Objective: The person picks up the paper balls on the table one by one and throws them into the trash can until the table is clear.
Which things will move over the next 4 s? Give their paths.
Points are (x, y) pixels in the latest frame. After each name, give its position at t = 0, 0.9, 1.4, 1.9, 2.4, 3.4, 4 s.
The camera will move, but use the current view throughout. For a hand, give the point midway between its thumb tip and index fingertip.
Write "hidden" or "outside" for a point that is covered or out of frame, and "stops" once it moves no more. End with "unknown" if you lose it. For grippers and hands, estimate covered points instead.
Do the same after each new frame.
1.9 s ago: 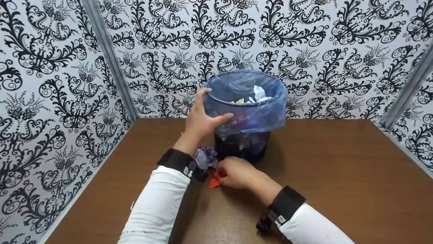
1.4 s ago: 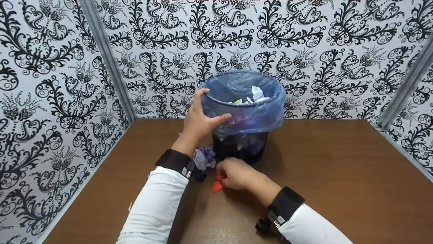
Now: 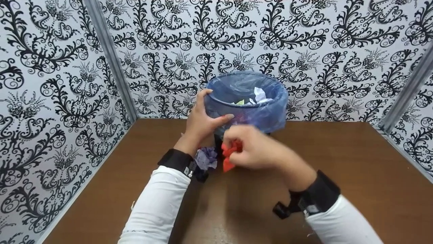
red crumpled paper ball: (231, 153) (238, 61) (237, 55) (236, 98) stops
right hand: (232, 154) (244, 61) (245, 54) (238, 57) (251, 88) (256, 110) (257, 110)

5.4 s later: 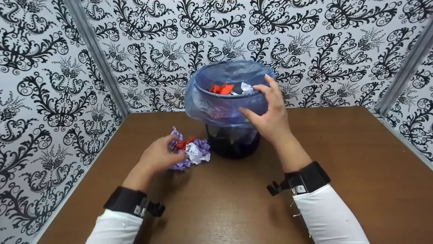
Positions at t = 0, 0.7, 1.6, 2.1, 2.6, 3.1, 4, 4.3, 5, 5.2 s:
purple crumpled paper ball: (181, 163) (183, 161) (180, 159) (173, 153) (169, 145) (161, 135) (173, 67) (196, 61) (229, 69) (231, 71)
left hand: (184, 148) (187, 165) (183, 164) (175, 156) (173, 149) (165, 137) (180, 71) (201, 64) (233, 73) (233, 74)

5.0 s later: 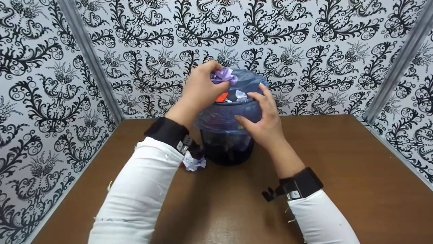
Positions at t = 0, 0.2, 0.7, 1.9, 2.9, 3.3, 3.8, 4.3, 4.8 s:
purple crumpled paper ball: hidden hidden hidden (170, 145) (168, 145) (162, 136) (162, 104) (186, 79) (212, 80)
left hand: (228, 81) (228, 82) (215, 75) (172, 138) (167, 145) (162, 134) (165, 104) (189, 81) (211, 81)

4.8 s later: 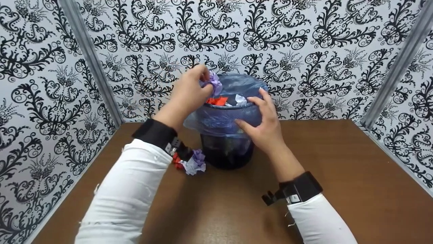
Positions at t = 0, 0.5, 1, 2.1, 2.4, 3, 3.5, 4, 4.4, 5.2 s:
purple crumpled paper ball: (213, 84) (216, 87) (212, 102) stops
red crumpled paper ball: (177, 161) (177, 161) (177, 161) (177, 161) (178, 156) (175, 158) (164, 144) (165, 100) (188, 83) (214, 82)
left hand: (211, 85) (216, 89) (198, 85) (184, 157) (185, 161) (177, 162) (166, 150) (172, 107) (195, 88) (221, 86)

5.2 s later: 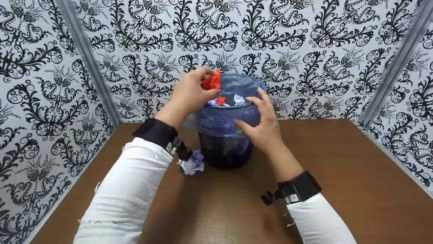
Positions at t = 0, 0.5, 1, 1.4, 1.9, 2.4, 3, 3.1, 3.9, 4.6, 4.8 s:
red crumpled paper ball: (212, 81) (231, 102) hidden hidden hidden hidden hidden hidden hidden hidden hidden
white crumpled paper ball: (189, 166) (189, 166) (189, 166) (189, 166) (191, 166) (190, 167) (171, 142) (169, 131) (175, 80) (165, 62) (179, 60)
left hand: (220, 86) (214, 84) (180, 115) (187, 154) (189, 169) (188, 169) (171, 147) (171, 136) (175, 84) (165, 63) (176, 63)

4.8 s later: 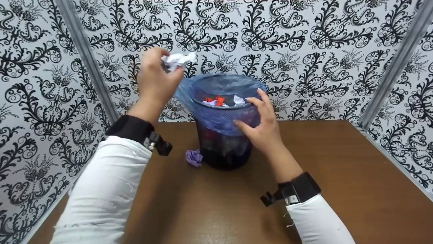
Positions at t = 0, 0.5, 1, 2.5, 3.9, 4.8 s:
white crumpled paper ball: (179, 60) (219, 79) (217, 104) (217, 104) (217, 104) hidden
purple crumpled paper ball: (194, 158) (194, 158) (194, 158) (196, 156) (157, 90) (221, 82)
left hand: (176, 63) (218, 82) (217, 79) (198, 156) (164, 92) (229, 85)

